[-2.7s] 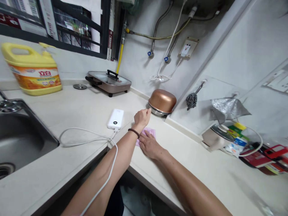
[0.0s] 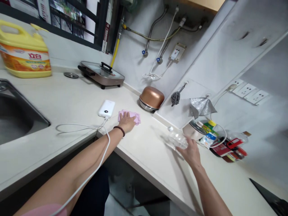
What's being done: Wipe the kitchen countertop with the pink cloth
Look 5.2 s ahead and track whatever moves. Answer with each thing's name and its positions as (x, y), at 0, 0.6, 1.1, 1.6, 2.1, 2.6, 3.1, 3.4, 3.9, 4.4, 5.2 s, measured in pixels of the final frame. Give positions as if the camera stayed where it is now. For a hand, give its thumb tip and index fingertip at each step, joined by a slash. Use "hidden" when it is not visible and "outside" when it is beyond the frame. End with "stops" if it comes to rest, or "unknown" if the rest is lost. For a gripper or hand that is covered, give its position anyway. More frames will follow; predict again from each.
pink cloth: (130, 117) (131, 118) (169, 147) (135, 119) (138, 140) (147, 119) (129, 112) (131, 132) (147, 122) (152, 130) (160, 133)
clear plastic bottle: (176, 139) (208, 153) (215, 162) (226, 176) stops
left hand: (136, 122)/(135, 118) (137, 123)/(137, 118) (173, 156)/(174, 149) (140, 125)/(140, 120) (144, 118)/(141, 124) (138, 110)/(135, 117) (137, 106)/(139, 102) (134, 106)/(136, 102) (139, 116)/(137, 118) (139, 121)/(137, 124) (140, 124)/(138, 127)
right hand: (179, 146)/(185, 136) (204, 157)/(217, 154) unknown

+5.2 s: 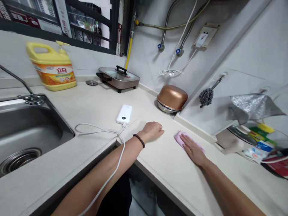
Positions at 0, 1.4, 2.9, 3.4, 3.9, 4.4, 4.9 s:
pink cloth: (186, 141) (189, 138) (193, 137) (196, 165) (205, 173) (205, 161) (205, 163)
left hand: (161, 131)/(159, 134) (163, 132)/(159, 135) (162, 132)/(158, 136) (161, 132)/(158, 135) (153, 121)/(150, 117) (128, 117)/(128, 111) (156, 128)/(158, 117)
right hand: (183, 146)/(180, 137) (185, 142)/(182, 134) (188, 138)/(185, 132) (192, 176)/(187, 160) (201, 183)/(195, 166) (200, 168)/(196, 155) (200, 168)/(196, 154)

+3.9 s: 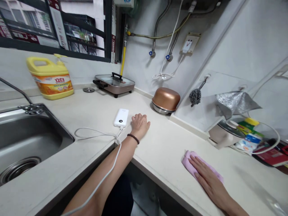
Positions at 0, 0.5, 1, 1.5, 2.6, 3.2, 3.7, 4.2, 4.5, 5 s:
pink cloth: (199, 166) (198, 156) (199, 158) (189, 154) (190, 151) (187, 140) (195, 174) (197, 141) (195, 148) (210, 179)
left hand: (149, 122)/(146, 118) (125, 120)/(124, 114) (152, 128)/(153, 118) (170, 134)/(167, 136) (171, 133)/(167, 135) (168, 131)/(165, 133) (169, 131)/(166, 133) (167, 131)/(164, 133) stops
right hand: (195, 176)/(189, 161) (194, 163)/(190, 151) (194, 163)/(190, 150) (186, 166)/(181, 153) (186, 158)/(182, 146) (183, 144)/(180, 135) (194, 189)/(186, 171) (192, 142)/(190, 136) (192, 152)/(188, 143) (208, 193)/(200, 175)

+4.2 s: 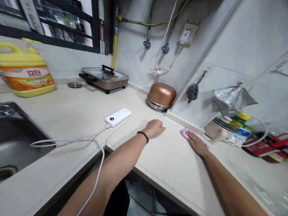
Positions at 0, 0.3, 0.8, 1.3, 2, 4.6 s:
pink cloth: (194, 137) (192, 146) (207, 177) (203, 141) (191, 182) (142, 125)
left hand: (164, 129)/(161, 131) (163, 128)/(160, 131) (164, 130)/(160, 132) (163, 129)/(160, 132) (163, 129)/(160, 132) (160, 111)/(156, 117)
right hand: (188, 139)/(186, 133) (188, 149)/(184, 140) (205, 190)/(197, 173) (197, 140)/(194, 134) (192, 200)/(180, 182) (141, 136)/(136, 128)

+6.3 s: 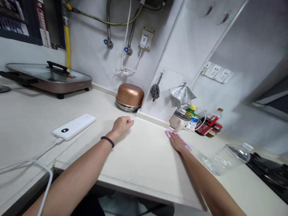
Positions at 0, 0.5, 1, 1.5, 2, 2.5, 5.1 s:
pink cloth: (176, 139) (172, 138) (183, 151) (198, 169) (189, 173) (143, 159) (186, 172)

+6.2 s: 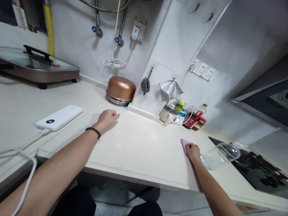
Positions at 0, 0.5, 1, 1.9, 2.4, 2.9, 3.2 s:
pink cloth: (187, 146) (167, 133) (163, 144) (153, 124) (168, 129) (185, 134) (187, 139)
right hand: (187, 144)/(186, 145) (165, 131)/(162, 129) (162, 143)/(160, 142) (149, 126)/(147, 122) (166, 130)/(165, 126) (183, 133)/(181, 131) (184, 138)/(183, 135)

